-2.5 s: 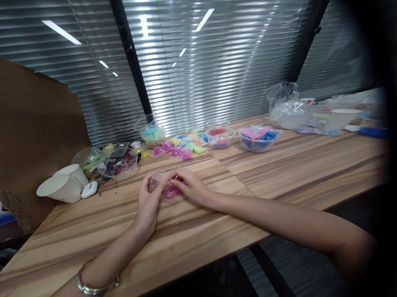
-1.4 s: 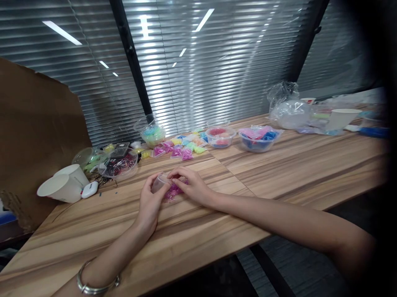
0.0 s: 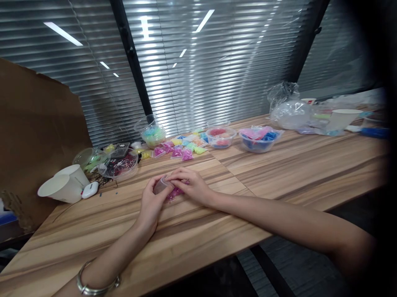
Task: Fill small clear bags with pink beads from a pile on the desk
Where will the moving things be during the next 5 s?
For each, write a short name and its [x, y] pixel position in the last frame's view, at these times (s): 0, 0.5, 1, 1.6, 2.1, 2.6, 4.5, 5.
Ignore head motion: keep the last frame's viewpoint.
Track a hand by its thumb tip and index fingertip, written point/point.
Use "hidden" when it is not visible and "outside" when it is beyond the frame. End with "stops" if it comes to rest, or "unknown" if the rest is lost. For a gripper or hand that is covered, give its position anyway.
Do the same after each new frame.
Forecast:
small clear plastic bag: [161, 185] [161, 185] [161, 184] [161, 184] [158, 181] [152, 181] [162, 185] [162, 184]
left hand: [173, 183]/[168, 176] [174, 183]/[168, 176] [173, 183]/[168, 175] [174, 184]/[168, 176] [167, 178]/[163, 174] [150, 174]/[152, 175] unknown
right hand: [172, 181]/[165, 181] [174, 181]/[168, 180] [172, 181]/[168, 178] [173, 181]/[167, 179] [179, 180]/[169, 175] [180, 194]/[169, 190] [174, 180]/[167, 178] [174, 180]/[166, 178]

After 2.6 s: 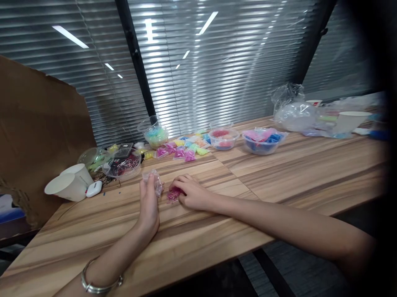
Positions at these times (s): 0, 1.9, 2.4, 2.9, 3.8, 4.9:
small clear plastic bag: [154, 181] [165, 185] [165, 184] [162, 182] [166, 184] [156, 181]
right hand: [182, 195]/[172, 190] [177, 180]/[169, 179] [177, 180]/[169, 178] [176, 181]/[166, 176] [175, 179]/[176, 180] [173, 199]/[168, 198]

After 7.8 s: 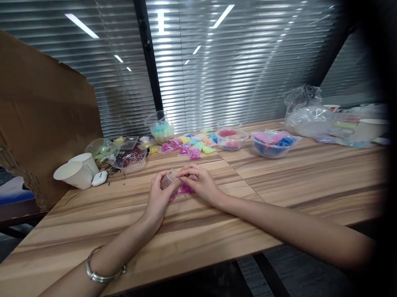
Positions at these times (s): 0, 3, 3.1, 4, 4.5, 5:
small clear plastic bag: [170, 179] [172, 182] [172, 180] [157, 177] stops
right hand: [182, 178]/[177, 177] [185, 178]/[177, 172] [185, 178]/[177, 172] [173, 210]/[162, 212] [178, 198]/[171, 202] [176, 198]/[174, 199]

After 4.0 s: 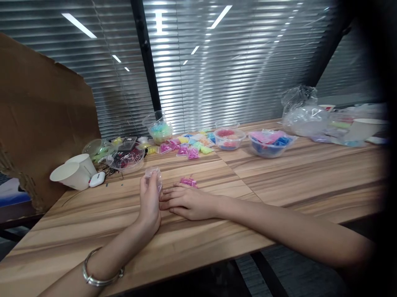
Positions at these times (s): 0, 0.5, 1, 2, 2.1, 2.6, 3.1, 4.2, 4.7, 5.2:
right hand: [171, 210]/[160, 212] [175, 198]/[169, 202] [174, 198]/[172, 199] [173, 200]/[171, 203] [173, 200]/[170, 203] stops

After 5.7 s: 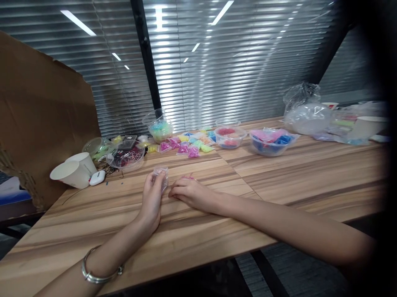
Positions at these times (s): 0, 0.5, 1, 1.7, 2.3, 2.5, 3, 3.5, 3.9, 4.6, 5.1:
left hand: [165, 172]/[164, 171] [166, 172]/[165, 171] [166, 172]/[165, 171] [166, 173]/[165, 171] [167, 172]/[166, 171] [167, 172]/[166, 171] [167, 173]/[166, 171] [167, 173]/[166, 171] [167, 172]/[166, 171] [168, 173]/[168, 172] [179, 179]/[176, 176]
right hand: [174, 196]/[169, 199] [173, 197]/[172, 200] [174, 196]/[171, 199] [174, 197]/[171, 200] [175, 197]/[172, 201] [175, 196]/[172, 200] [175, 196]/[173, 200] [176, 195]/[174, 199] [177, 195]/[175, 198] [179, 189]/[175, 190] [179, 176]/[175, 175]

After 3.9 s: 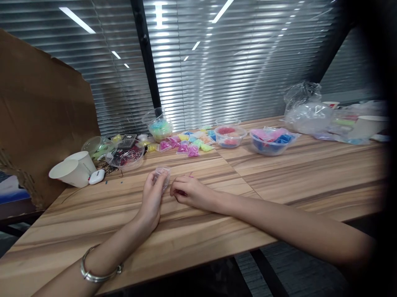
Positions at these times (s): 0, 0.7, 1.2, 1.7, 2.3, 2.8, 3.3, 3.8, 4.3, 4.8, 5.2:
left hand: [167, 172]/[166, 170] [168, 172]/[167, 171] [178, 178]/[176, 176] [176, 176]/[174, 174] [176, 176]/[175, 174] [173, 175]/[173, 172] [171, 173]/[171, 170] [164, 171]/[165, 170] [154, 170]/[156, 169] [149, 167]/[157, 172] [149, 166]/[158, 171]
right hand: [177, 194]/[175, 198] [178, 189]/[174, 189] [179, 176]/[175, 175] [180, 176]/[173, 174] [179, 175]/[174, 173] [181, 177]/[171, 171] [185, 181]/[170, 170] [183, 182]/[168, 169] [177, 190]/[171, 181] [176, 189]/[172, 190] [177, 186]/[173, 190]

